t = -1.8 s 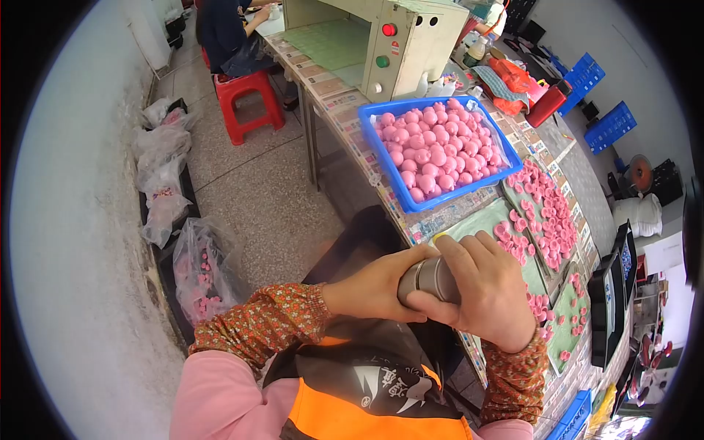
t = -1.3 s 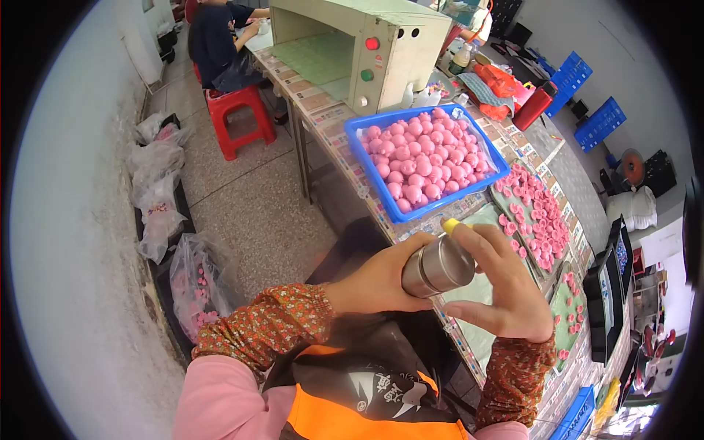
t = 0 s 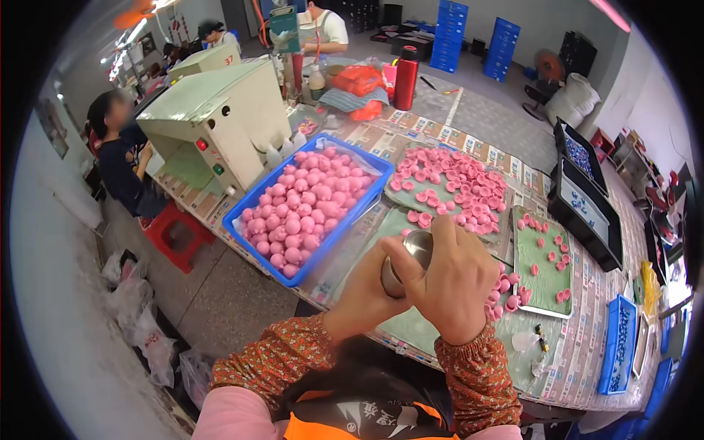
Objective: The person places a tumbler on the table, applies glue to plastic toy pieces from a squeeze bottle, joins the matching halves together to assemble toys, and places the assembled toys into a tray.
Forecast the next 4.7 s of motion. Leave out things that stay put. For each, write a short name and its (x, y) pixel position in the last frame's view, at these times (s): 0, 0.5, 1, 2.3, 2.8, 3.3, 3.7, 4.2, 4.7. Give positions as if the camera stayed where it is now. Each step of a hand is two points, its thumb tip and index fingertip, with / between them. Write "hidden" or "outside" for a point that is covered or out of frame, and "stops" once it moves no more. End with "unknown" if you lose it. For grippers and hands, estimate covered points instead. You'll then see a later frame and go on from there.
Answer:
stainless steel tumbler: (406, 265) (389, 137) (359, 106) (348, 112) stops
left hand: (417, 296)/(410, 247) (426, 144)/(397, 110) (379, 100)/(355, 84) (394, 320)/(406, 314) outside outside outside outside (456, 416)/(432, 436)
right hand: (404, 242)/(435, 229) (458, 334)/(456, 322) (429, 363)/(432, 355) (438, 354)/(443, 347) outside outside outside outside outside

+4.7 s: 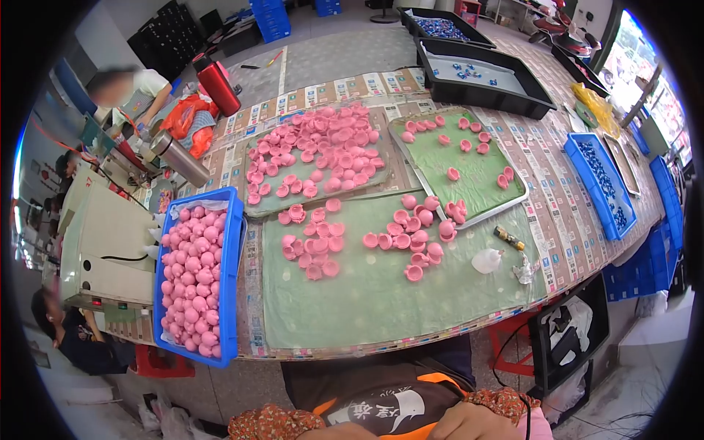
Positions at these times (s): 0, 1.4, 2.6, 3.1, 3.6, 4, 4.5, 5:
left hand: outside outside (370, 333)/(372, 322) outside (340, 422)/(360, 427) outside (321, 398)/(305, 388) (341, 418)/(328, 407)
right hand: outside outside (476, 257)/(493, 237) (474, 256)/(490, 238) (477, 257)/(490, 239) (482, 264)/(498, 242) (481, 261)/(495, 241) (480, 261)/(490, 243)

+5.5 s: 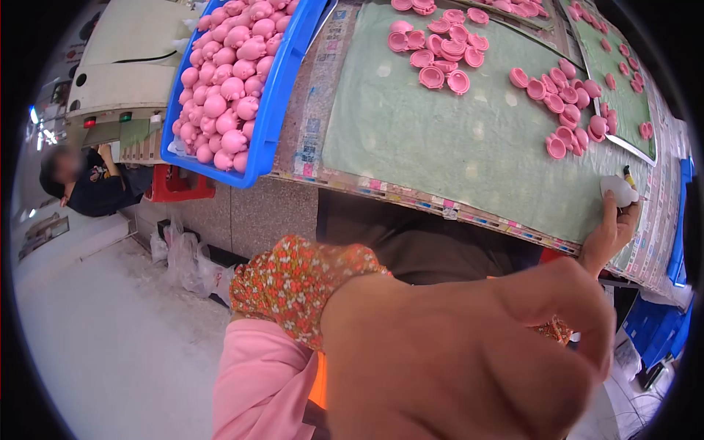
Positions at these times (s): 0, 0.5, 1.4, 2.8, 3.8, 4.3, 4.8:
left hand: (540, 437)/(535, 423) (559, 293)/(551, 262) (504, 394)/(503, 375) outside outside/(492, 420) (421, 439)/(431, 421) outside

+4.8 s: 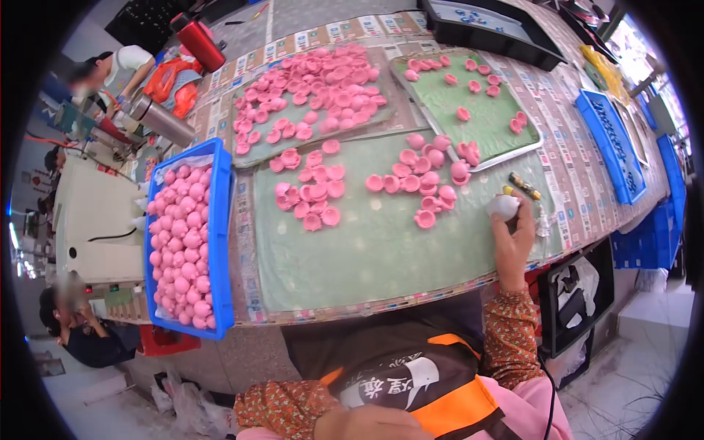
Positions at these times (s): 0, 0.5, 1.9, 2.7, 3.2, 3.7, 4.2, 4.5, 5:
handful of pink toy halves: hidden hidden hidden hidden (303, 120) (344, 102) (326, 143) (324, 185) (320, 203)
left hand: outside outside outside outside (264, 189)/(263, 170) (372, 111)/(362, 92) (344, 147)/(337, 138) (338, 201)/(338, 188) (340, 237)/(336, 223)

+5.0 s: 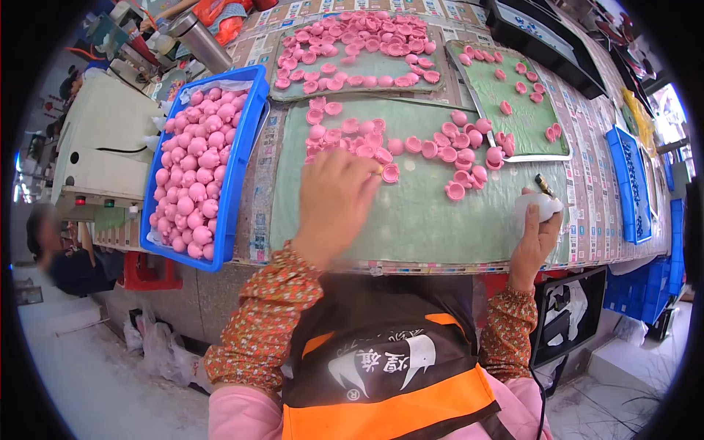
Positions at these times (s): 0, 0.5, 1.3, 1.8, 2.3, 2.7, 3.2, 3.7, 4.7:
white glue squeeze bottle: (538, 207) (490, 232) (425, 250) (427, 255) (415, 290) (413, 293) (412, 294) (416, 291) (422, 289)
pink plastic toy half: hidden (410, 199) (395, 268) (366, 259) (357, 253) (363, 257) (365, 259) (366, 262) (352, 265)
left hand: (374, 185)/(374, 169) (404, 213)/(410, 200) (389, 280)/(392, 253) (358, 266)/(371, 240) (346, 261)/(364, 235) (355, 266)/(368, 239) (358, 269)/(369, 242) (359, 271)/(372, 251) (338, 268)/(358, 253)
right hand: (534, 204)/(541, 194) (474, 234)/(488, 207) (403, 264)/(416, 231) (425, 269)/(429, 231) (401, 307)/(413, 273) (398, 306)/(413, 283) (399, 306)/(412, 286) (403, 305)/(418, 282) (410, 302)/(422, 271)

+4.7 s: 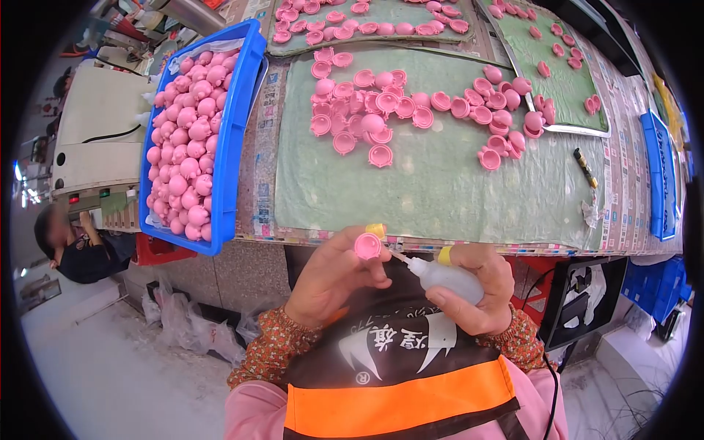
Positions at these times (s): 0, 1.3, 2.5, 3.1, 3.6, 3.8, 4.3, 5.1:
white glue squeeze bottle: (449, 280) (441, 278) (440, 285) (439, 286) (441, 287) (447, 283) (565, 174) (561, 168)
pink plastic toy half: (367, 245) (371, 245) (375, 243) (376, 246) (376, 246) (374, 245) (398, 241) (388, 235)
pink plastic toy half: (489, 159) (489, 159) (489, 159) (489, 159) (489, 159) (489, 159) (489, 159) (487, 189)
left hand: (351, 251)/(375, 229) (368, 260)/(375, 225) (354, 244)/(383, 229) (359, 248)/(383, 232) (362, 251)/(379, 229) (362, 252)/(382, 233) (384, 251)/(402, 216) (367, 240)/(396, 216)
right hand: (434, 295)/(450, 260) (421, 290)/(442, 261) (421, 297)/(439, 269) (419, 299)/(438, 272) (424, 298)/(440, 272) (432, 297)/(448, 269) (558, 175)/(580, 152) (496, 196)/(497, 184)

